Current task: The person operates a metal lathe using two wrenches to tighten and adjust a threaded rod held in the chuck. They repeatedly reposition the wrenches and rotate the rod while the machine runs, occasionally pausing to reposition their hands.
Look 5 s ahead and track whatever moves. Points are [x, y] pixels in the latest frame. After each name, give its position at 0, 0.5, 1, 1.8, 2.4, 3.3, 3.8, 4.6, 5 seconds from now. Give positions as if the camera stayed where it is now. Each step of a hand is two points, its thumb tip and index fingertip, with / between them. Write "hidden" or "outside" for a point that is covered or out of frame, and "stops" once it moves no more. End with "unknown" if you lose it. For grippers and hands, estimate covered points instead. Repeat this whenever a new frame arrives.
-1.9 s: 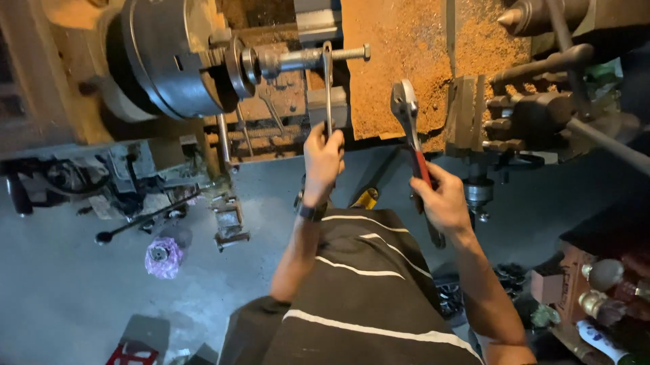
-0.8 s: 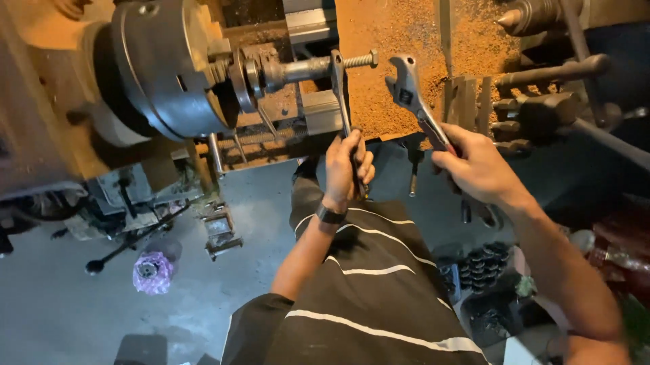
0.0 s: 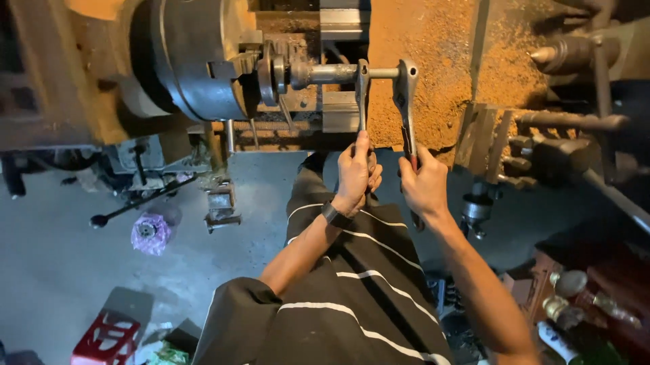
red-handled adjustable wrench: [409, 137] [396, 130] [392, 120] [358, 188] [254, 205] [255, 195] [257, 193] [259, 186] [344, 175]
plain steel adjustable wrench: [363, 122] [362, 119] [358, 117] [324, 157] [209, 191] [221, 179] [221, 177] [227, 171] [304, 141]
left hand: [365, 133]/[374, 151] [363, 134]/[371, 156] [366, 140]/[367, 158] [379, 182]/[369, 172] [255, 198]/[257, 186] [264, 194]/[264, 183] [265, 190]/[264, 179] [271, 190]/[253, 172] [365, 179]/[350, 162]
right hand: [402, 159]/[408, 165] [390, 144]/[392, 140] [384, 134]/[384, 142] [366, 214]/[376, 190] [305, 94]/[312, 51] [320, 88]/[323, 66] [328, 64]/[334, 61] [316, 98]/[324, 43] [351, 209]/[355, 177]

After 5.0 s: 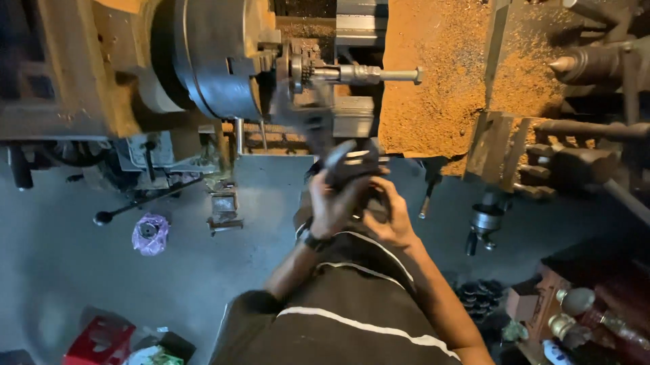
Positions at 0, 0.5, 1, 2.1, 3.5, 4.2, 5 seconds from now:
red-handled adjustable wrench: [357, 177] [468, 197] [445, 177] [459, 167] [397, 133] [437, 184] [350, 127]
plain steel adjustable wrench: [320, 140] [377, 177] [348, 164] [374, 126] [371, 123] [353, 181] [295, 193]
left hand: [381, 181]/[365, 163] [387, 192]/[392, 188] [346, 180]/[346, 185] [381, 152]/[376, 141] [370, 135]/[377, 160] [358, 188]/[357, 190] [303, 197]/[305, 216]
right hand: [363, 213]/[368, 180] [447, 211]/[452, 209] [435, 186]/[434, 177] [445, 182]/[442, 172] [384, 138]/[395, 129] [421, 190]/[426, 199] [339, 137]/[339, 120]

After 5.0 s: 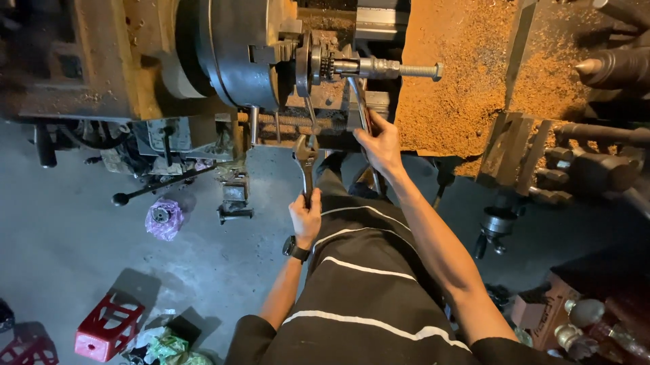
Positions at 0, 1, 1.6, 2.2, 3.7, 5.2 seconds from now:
red-handled adjustable wrench: [367, 122] [430, 215] [430, 175] [424, 136] [432, 141] [430, 125]
plain steel adjustable wrench: [308, 185] [377, 121] [384, 105] [385, 103] [386, 107] [385, 101]
left hand: [315, 189]/[317, 208] [379, 128]/[376, 138] [381, 108]/[386, 110] [380, 109]/[388, 113] [380, 108]/[386, 112] [380, 101]/[380, 113]
right hand: [355, 131]/[357, 114] [423, 231]/[425, 220] [418, 188]/[422, 180] [406, 149]/[410, 146] [423, 130]/[426, 134] [423, 117]/[426, 121]

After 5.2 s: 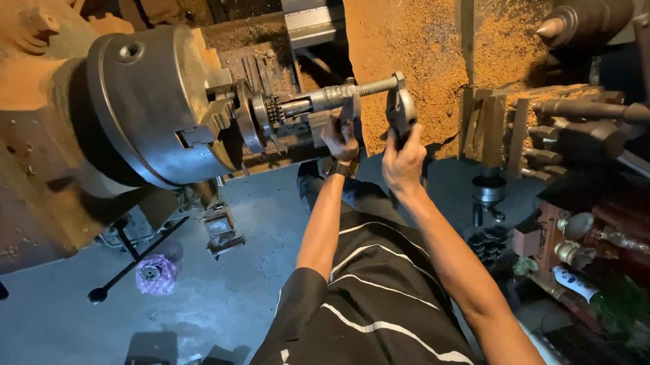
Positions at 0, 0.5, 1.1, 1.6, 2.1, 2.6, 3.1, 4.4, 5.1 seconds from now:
red-handled adjustable wrench: [403, 137] [401, 117] [428, 148] [413, 144] [396, 116] [420, 147] [413, 160] [435, 183] [392, 116]
left hand: [341, 121]/[345, 130] [344, 121]/[348, 129] [347, 125]/[349, 124] [344, 122]/[345, 122] [344, 123]/[349, 122] [352, 116]/[349, 109] [350, 121]/[355, 118] [346, 121]/[359, 126] [349, 122]/[357, 126]
right hand: [393, 130]/[397, 133] [392, 105]/[396, 108] [421, 124]/[429, 128] [398, 131]/[409, 125] [387, 110]/[394, 112] [400, 122]/[422, 100] [402, 149]/[413, 146] [445, 154]/[445, 160] [383, 105]/[391, 111]

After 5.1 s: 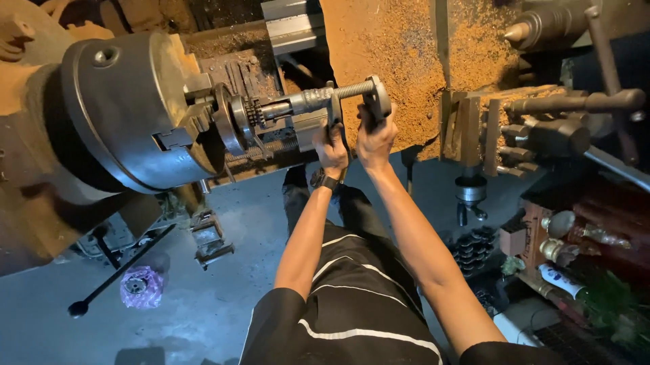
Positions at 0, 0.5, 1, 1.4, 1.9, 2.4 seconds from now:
red-handled adjustable wrench: [374, 117] [377, 111] [373, 120] [371, 122] [383, 134] [389, 144]
plain steel adjustable wrench: [335, 122] [336, 117] [334, 113] [332, 112] [330, 100] [328, 102]
left hand: [332, 124]/[341, 127] [330, 122]/[335, 122] [327, 117]/[335, 116] [332, 112]/[338, 120] [335, 103]/[336, 113] [330, 101]/[329, 119]
right hand: [364, 106]/[373, 111] [365, 98]/[371, 106] [350, 138]/[359, 129] [355, 135]/[360, 153] [371, 167]/[387, 180] [377, 179]/[385, 192]

